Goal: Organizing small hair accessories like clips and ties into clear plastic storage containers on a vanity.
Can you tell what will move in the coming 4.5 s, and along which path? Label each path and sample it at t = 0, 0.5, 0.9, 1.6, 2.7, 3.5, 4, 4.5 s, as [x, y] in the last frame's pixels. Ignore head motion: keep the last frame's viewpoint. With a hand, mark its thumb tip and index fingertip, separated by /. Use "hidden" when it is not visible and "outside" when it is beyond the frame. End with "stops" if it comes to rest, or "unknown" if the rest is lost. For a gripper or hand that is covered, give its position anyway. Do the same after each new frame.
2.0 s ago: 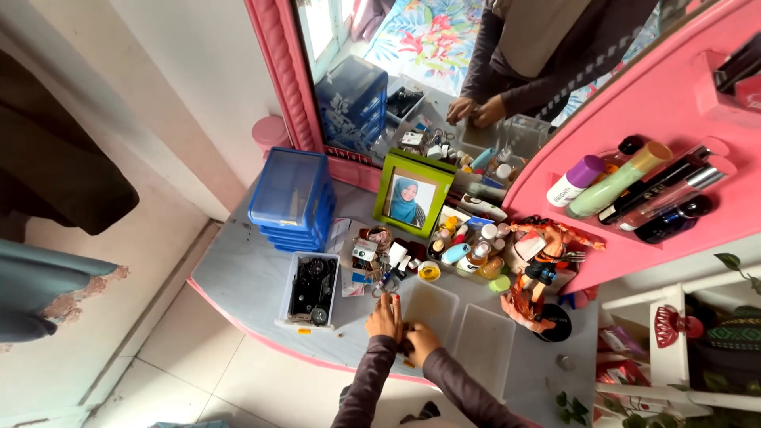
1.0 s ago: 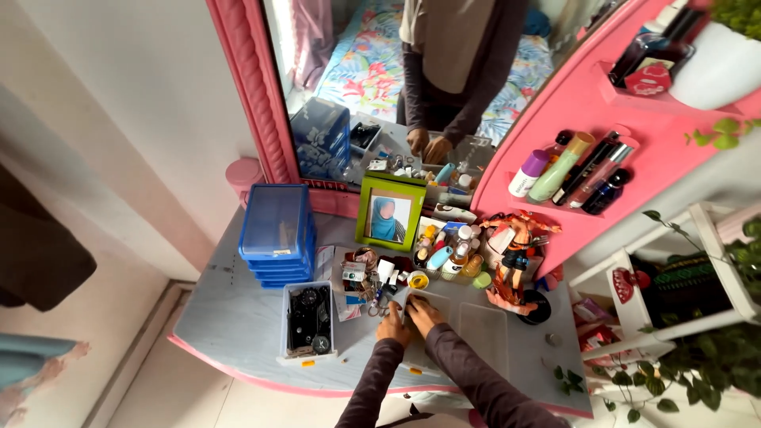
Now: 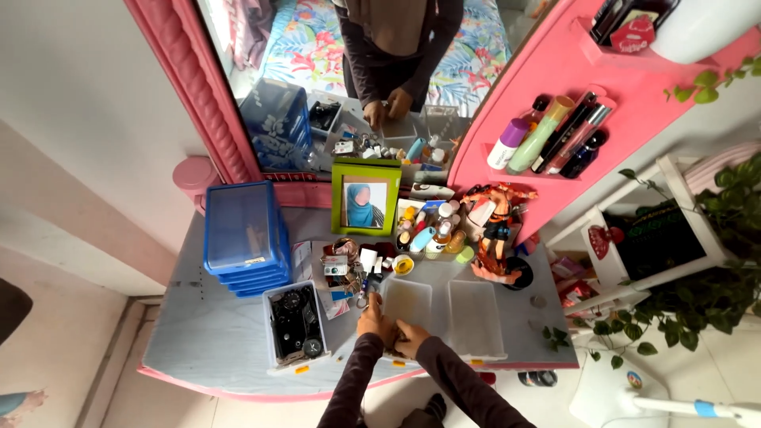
clear plastic drawer with orange tab: [476, 320] [476, 320] [476, 320] [473, 321] [475, 309] [476, 312] [476, 308] [471, 303]
tan wiping cloth: [396, 336] [405, 297] [429, 294] [462, 290] [462, 281] [467, 283] [470, 306] [473, 331]
left hand: [384, 315]/[379, 300] [394, 298]/[384, 287] [394, 301]/[387, 288] [462, 320]/[450, 294] [455, 312]/[446, 290] [457, 320]/[447, 287] [454, 309]/[446, 284] [455, 316]/[446, 288]
right hand: [397, 341]/[396, 328] [407, 310]/[403, 297] [400, 338]/[398, 336] [465, 300]/[458, 287] [470, 294]/[459, 285] [475, 288]/[470, 282] [472, 316]/[468, 307] [481, 346]/[473, 337]

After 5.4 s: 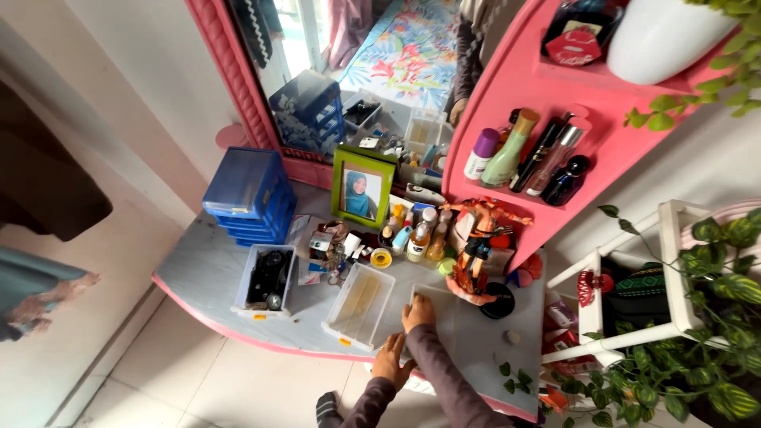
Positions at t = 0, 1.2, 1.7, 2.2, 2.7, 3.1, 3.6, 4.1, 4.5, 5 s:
clear plastic drawer with orange tab: [426, 326] [427, 328] [419, 334] [421, 338] [421, 335] [423, 343] [422, 332] stops
tan wiping cloth: hidden [390, 348] [412, 295] [410, 303] [425, 316] [441, 329] [413, 314] [410, 308] [412, 308] [420, 350]
left hand: [417, 365]/[405, 331] [405, 357]/[374, 321] [401, 336]/[398, 320] [404, 332]/[396, 312] [400, 336]/[398, 303] [403, 330]/[401, 302] [400, 326]/[396, 305] [402, 328]/[395, 305] [402, 324]/[394, 306] [402, 330]/[396, 307]
right hand: [405, 302]/[414, 294] [406, 346]/[393, 340] [409, 303]/[407, 292] [411, 299]/[414, 296] [440, 342]/[444, 338] [438, 328]/[445, 318] [418, 326]/[415, 320] [422, 316]/[417, 307] [413, 315]/[415, 309] [419, 357]/[425, 349]

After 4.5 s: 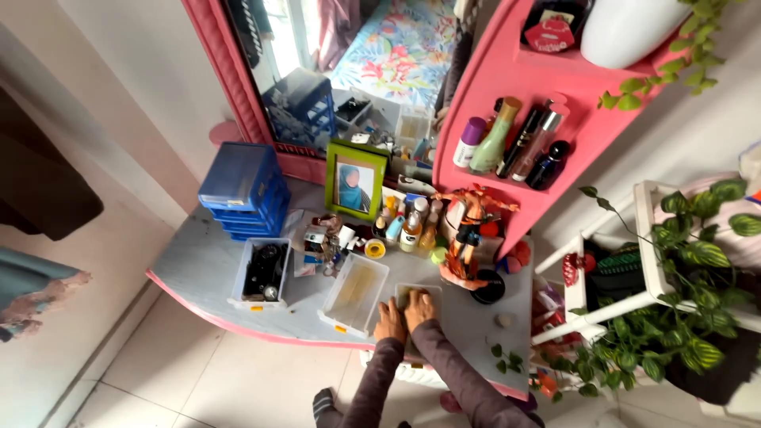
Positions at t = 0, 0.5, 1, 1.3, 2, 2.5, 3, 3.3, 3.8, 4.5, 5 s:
tan wiping cloth: [409, 297] [418, 337] [422, 329] [415, 347] [415, 343] [415, 347] [414, 346] [447, 308] [424, 312] [411, 303] [400, 315]
left hand: [400, 313]/[392, 295] [400, 319]/[394, 296] [401, 315]/[398, 297] [401, 316]/[399, 297] [405, 308]/[399, 297] [404, 309]/[398, 296] [403, 309]/[399, 298] [399, 308]/[392, 278] [409, 297]/[420, 286] stops
right hand: [411, 304]/[412, 299] [417, 344]/[423, 337] [416, 338]/[426, 326] [408, 370]/[418, 344] [401, 356]/[402, 344] [395, 366]/[398, 351] [391, 368]/[395, 354] [441, 320]/[447, 316] [425, 328]/[435, 293] [407, 319]/[412, 297] [398, 319]/[393, 305]

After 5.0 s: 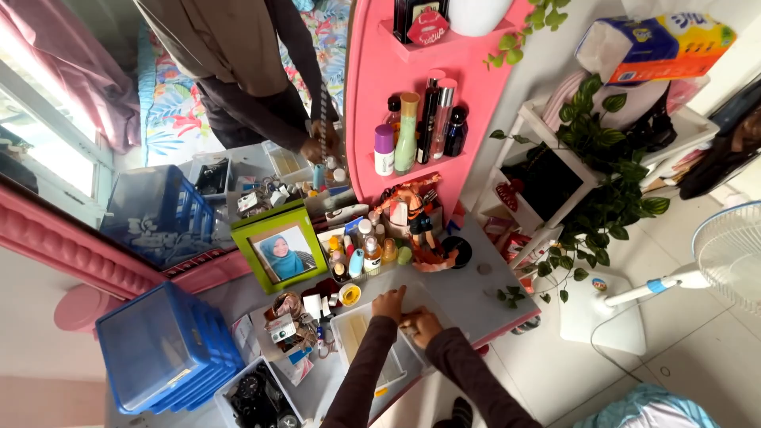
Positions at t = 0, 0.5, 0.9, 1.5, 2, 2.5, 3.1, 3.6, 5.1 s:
clear plastic drawer with orange tab: [417, 325] [423, 322] [415, 327] [411, 343] [420, 338] [421, 339] [419, 342] [418, 354] [412, 342]
tan wiping cloth: [409, 323] [414, 357] [415, 355] [416, 360] [384, 313] [390, 303] [352, 313] [329, 322] [399, 344]
left hand: [401, 302]/[404, 286] [399, 294]/[405, 281] [390, 316]/[384, 293] [390, 365]/[378, 350] [402, 357]/[383, 353] [397, 353]/[384, 352] [397, 352]/[383, 350] [399, 357]/[378, 349] [393, 361]/[368, 349]
right hand: [410, 329]/[396, 321] [400, 362]/[416, 356] [404, 372]/[417, 350] [407, 360]/[418, 362] [390, 313]/[378, 309] [384, 282]/[376, 276] [352, 316]/[349, 302] [326, 321]/[325, 314] [405, 329]/[403, 324]

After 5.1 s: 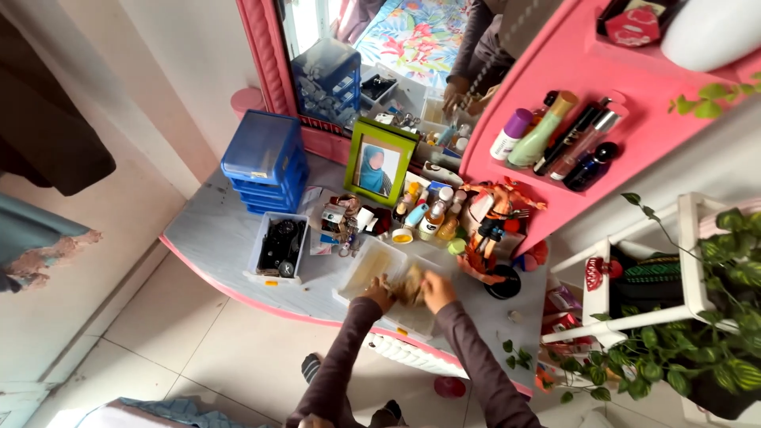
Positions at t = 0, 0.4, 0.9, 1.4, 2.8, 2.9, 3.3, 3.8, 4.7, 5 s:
clear plastic drawer with orange tab: [419, 298] [426, 292] [430, 292] [443, 278] [438, 277] [437, 278] [438, 275] [437, 276] [433, 272] [430, 266]
tan wiping cloth: [409, 285] [425, 265] [426, 262] [490, 260] [428, 273] [444, 275] [451, 275] [429, 276] [495, 278] [466, 248]
left hand: [395, 295]/[385, 274] [380, 310]/[388, 292] [406, 316]/[405, 313] [429, 268]/[426, 272] [427, 256]/[420, 260] [426, 258]/[421, 263] [426, 252]/[422, 258] [425, 250]/[422, 255] [415, 250]/[414, 257] [407, 249]/[408, 245]
right hand: [422, 280]/[424, 275] [421, 278]/[422, 258] [432, 266]/[432, 252] [499, 263]/[510, 247] [428, 276]/[434, 265] [442, 276]/[449, 268] [450, 278]/[456, 267] [442, 275]/[444, 264] [506, 275]/[507, 266] [466, 251]/[467, 239]

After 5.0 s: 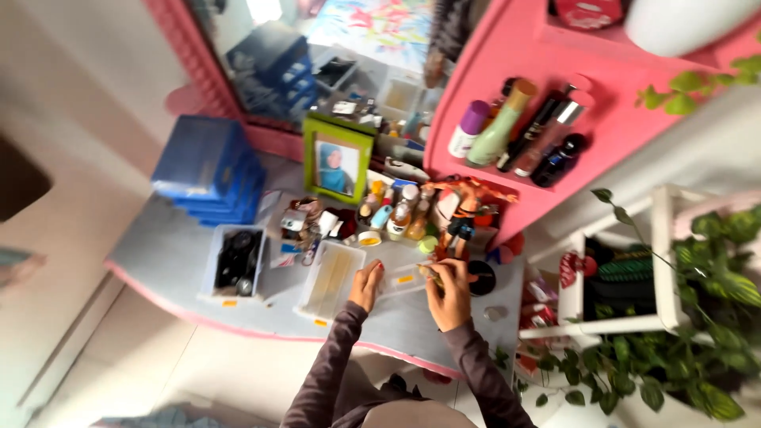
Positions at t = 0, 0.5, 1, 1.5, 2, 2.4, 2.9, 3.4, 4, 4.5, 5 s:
tan wiping cloth: [430, 276] [413, 275] [431, 267] [389, 274] [426, 268] [452, 291] [432, 291] [436, 290] [464, 300] [425, 283] [384, 307]
left hand: [377, 269]/[379, 263] [377, 260]/[383, 269] [365, 261]/[379, 284] [384, 269]/[384, 262] [384, 276]/[386, 269] stops
right hand: [430, 279]/[431, 267] [411, 278]/[414, 267] [424, 269]/[426, 258] [390, 278]/[390, 270] [419, 276]/[424, 267] [437, 276]/[431, 264] [414, 286]/[425, 276] [425, 279]/[432, 272] [466, 289]/[469, 280] [417, 302]/[423, 285] [386, 323]/[380, 312]

